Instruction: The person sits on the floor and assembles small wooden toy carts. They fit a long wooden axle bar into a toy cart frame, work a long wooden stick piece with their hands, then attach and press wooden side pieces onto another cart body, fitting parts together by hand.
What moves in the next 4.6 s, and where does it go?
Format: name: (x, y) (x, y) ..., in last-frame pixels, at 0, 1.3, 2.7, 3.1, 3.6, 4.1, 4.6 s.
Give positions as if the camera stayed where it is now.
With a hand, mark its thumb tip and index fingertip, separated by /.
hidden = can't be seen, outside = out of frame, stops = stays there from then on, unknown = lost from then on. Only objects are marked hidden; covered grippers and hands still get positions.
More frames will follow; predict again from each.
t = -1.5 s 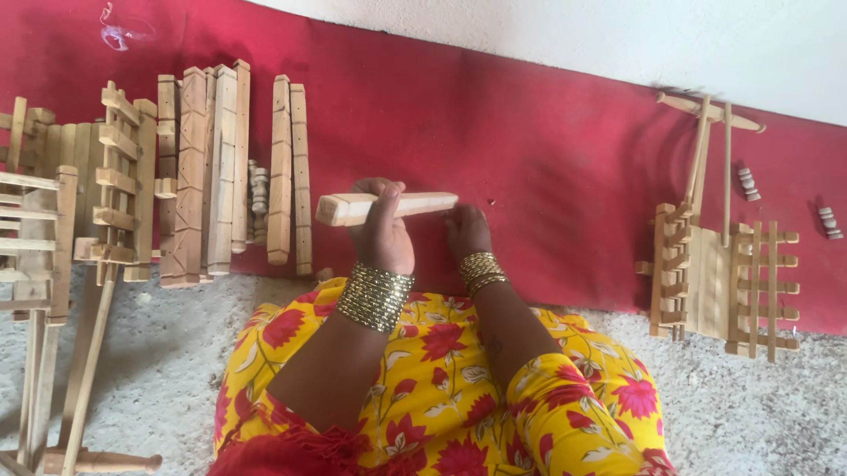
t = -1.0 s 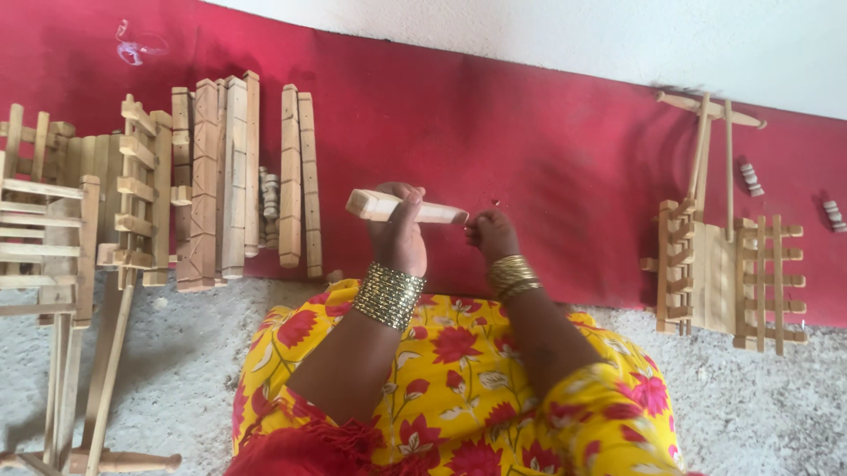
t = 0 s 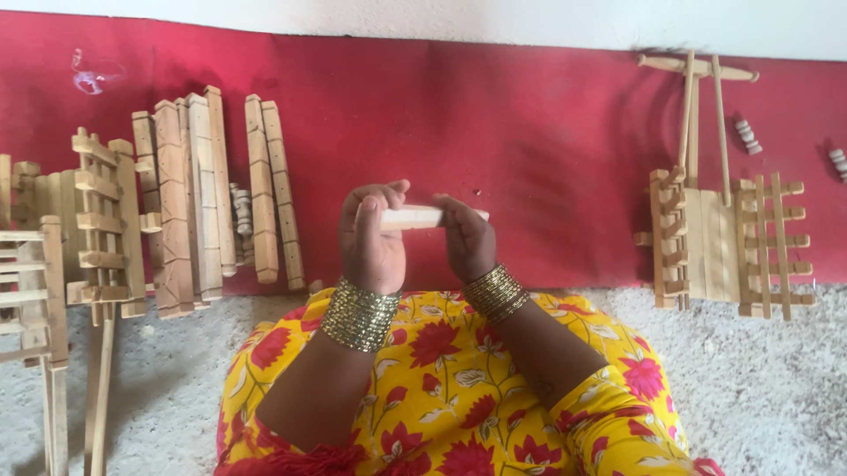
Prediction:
long grooved wooden bar: (423, 217) (422, 223) (424, 231) (423, 223) (423, 227) (411, 245) (375, 219)
left hand: (371, 198)/(384, 200) (343, 210)/(359, 214) (340, 217)/(340, 215) (336, 182)/(350, 192) (334, 197)/(340, 211) (372, 248)/(373, 240) (298, 205)/(305, 199)
right hand: (450, 212)/(442, 202) (415, 261)/(425, 213) (410, 243)/(404, 215) (451, 220)/(436, 208) (459, 222)/(452, 213) (389, 252)/(396, 237) (432, 224)/(439, 221)

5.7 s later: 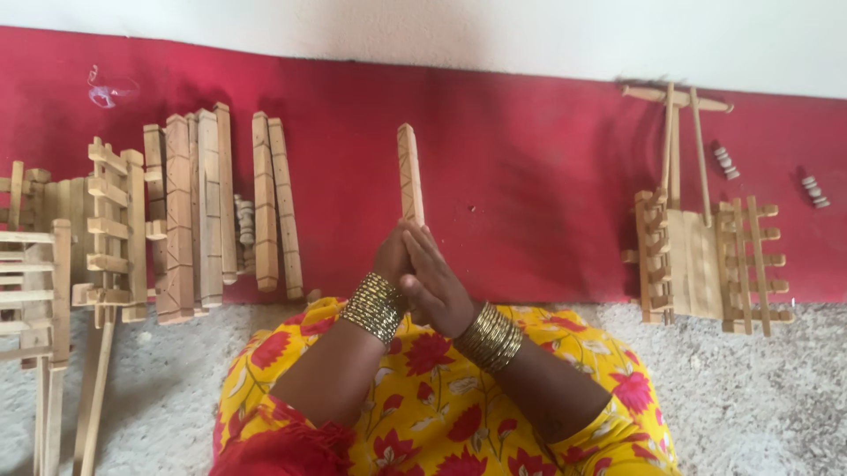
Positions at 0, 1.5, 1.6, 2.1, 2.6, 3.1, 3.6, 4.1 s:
long grooved wooden bar: (414, 218) (446, 240) (466, 255) (477, 258) (425, 212) (425, 197) (481, 233) (430, 195)
left hand: (425, 228)/(428, 235) (440, 238)/(449, 261) (466, 254)/(463, 280) (476, 248)/(487, 235) (413, 199)/(431, 196) (415, 205)/(433, 197) (471, 256)/(480, 233) (428, 218)/(441, 218)
right hand: (413, 271)/(410, 233) (444, 216)/(444, 222) (474, 206)/(470, 207) (511, 181)/(500, 168) (413, 237)/(419, 204) (417, 234)/(420, 212) (484, 193)/(509, 177) (404, 241)/(412, 215)

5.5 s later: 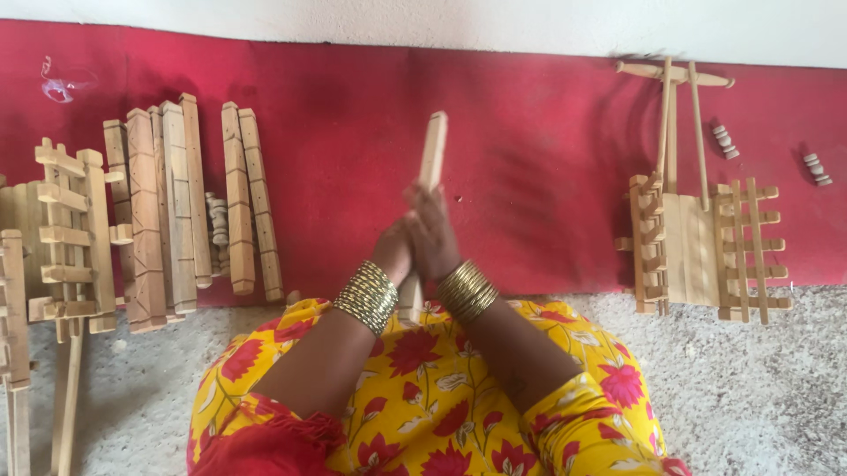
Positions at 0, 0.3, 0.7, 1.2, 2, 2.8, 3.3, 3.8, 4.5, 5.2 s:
long grooved wooden bar: (425, 214) (455, 230) (385, 187) (400, 187) (427, 225) (407, 217) (411, 228) (408, 224) (415, 216) (408, 215)
left hand: (423, 225)/(433, 231) (444, 232)/(454, 251) (379, 189)/(393, 191) (394, 183)/(408, 189) (433, 228)/(439, 239) (413, 222)/(421, 227) (408, 222)/(431, 230) (408, 212)/(425, 224) (424, 202)/(436, 214) (375, 209)/(422, 223)
right hand: (416, 213)/(413, 191) (461, 182)/(467, 161) (427, 226)/(426, 211) (400, 262)/(407, 265) (430, 213)/(426, 210) (406, 239)/(407, 240) (411, 231)/(407, 220) (411, 255)/(407, 259) (439, 254)/(431, 258) (423, 263)/(420, 263)

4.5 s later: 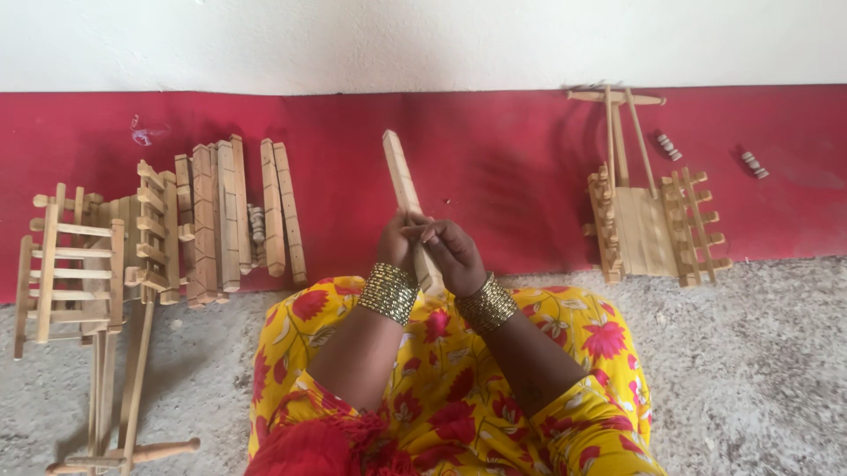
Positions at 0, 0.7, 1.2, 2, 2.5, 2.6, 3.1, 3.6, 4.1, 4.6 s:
long grooved wooden bar: (410, 212) (407, 217) (420, 223) (437, 259) (466, 261) (464, 256) (432, 218) (434, 226) (418, 210) (431, 223)
left hand: (418, 203)/(428, 213) (380, 214)/(419, 227) (390, 204)/(430, 227) (428, 264)/(457, 251) (464, 268)/(466, 284) (461, 258)/(466, 276) (424, 217)/(438, 235) (430, 223)/(443, 243) (414, 207)/(431, 222) (432, 217)/(441, 224)
right hand: (430, 239)/(424, 240) (420, 253)/(418, 253) (421, 250)/(409, 236) (484, 202)/(487, 183) (503, 192)/(512, 174) (495, 192)/(499, 174) (441, 222)/(432, 208) (455, 204)/(450, 206) (431, 225)/(415, 232) (449, 208)/(446, 205)

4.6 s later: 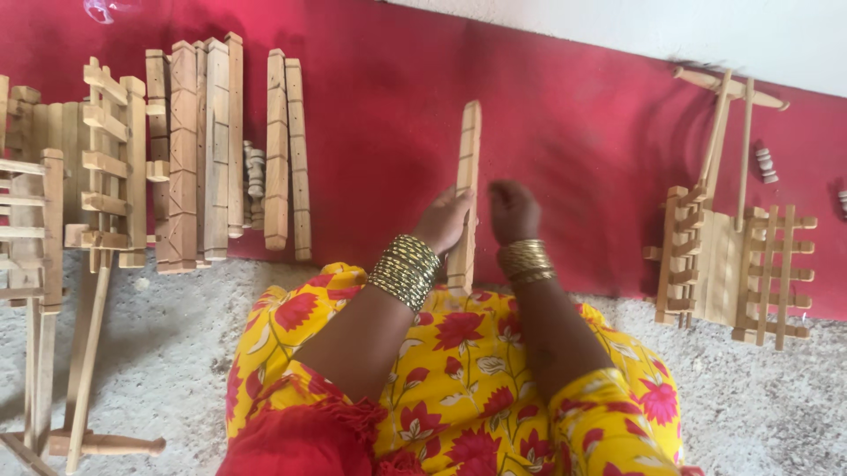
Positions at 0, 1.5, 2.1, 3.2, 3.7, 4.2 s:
long grooved wooden bar: (466, 196) (492, 192) (465, 181) (447, 158) (470, 174) (481, 172)
left hand: (470, 190)/(477, 199) (481, 188)/(499, 197) (465, 188)/(473, 210) (430, 167)/(450, 185) (462, 182)/(474, 204) (471, 192)/(484, 187)
right hand: (493, 184)/(489, 178) (507, 200)/(498, 200) (481, 219)/(472, 222) (449, 239)/(442, 237) (474, 208)/(473, 207) (489, 195)/(489, 191)

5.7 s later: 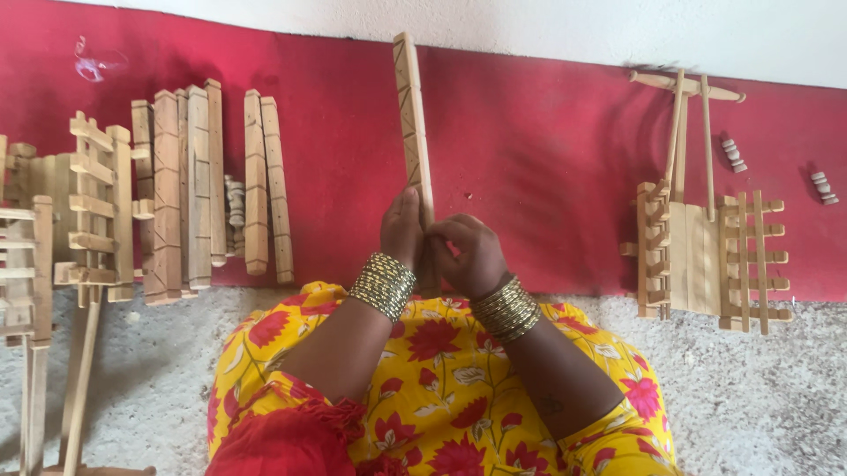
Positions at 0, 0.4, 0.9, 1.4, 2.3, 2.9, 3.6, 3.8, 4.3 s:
long grooved wooden bar: (417, 159) (394, 149) (372, 154) (418, 182) (472, 218) (456, 212) (414, 169) (359, 168) (249, 174)
left hand: (407, 190)/(426, 188) (387, 178)/(410, 183) (367, 175)/(391, 175) (405, 187)/(426, 199) (459, 224)/(471, 238) (456, 211)/(467, 218) (419, 176)/(429, 186) (365, 185)/(345, 155) (263, 213)/(246, 182)
right hand: (436, 236)/(432, 228) (423, 257)/(421, 253) (427, 270)/(416, 270) (439, 245)/(433, 240) (500, 194)/(500, 191) (474, 200)/(469, 201) (436, 227)/(434, 223) (380, 218)/(375, 211) (266, 232)/(266, 226)

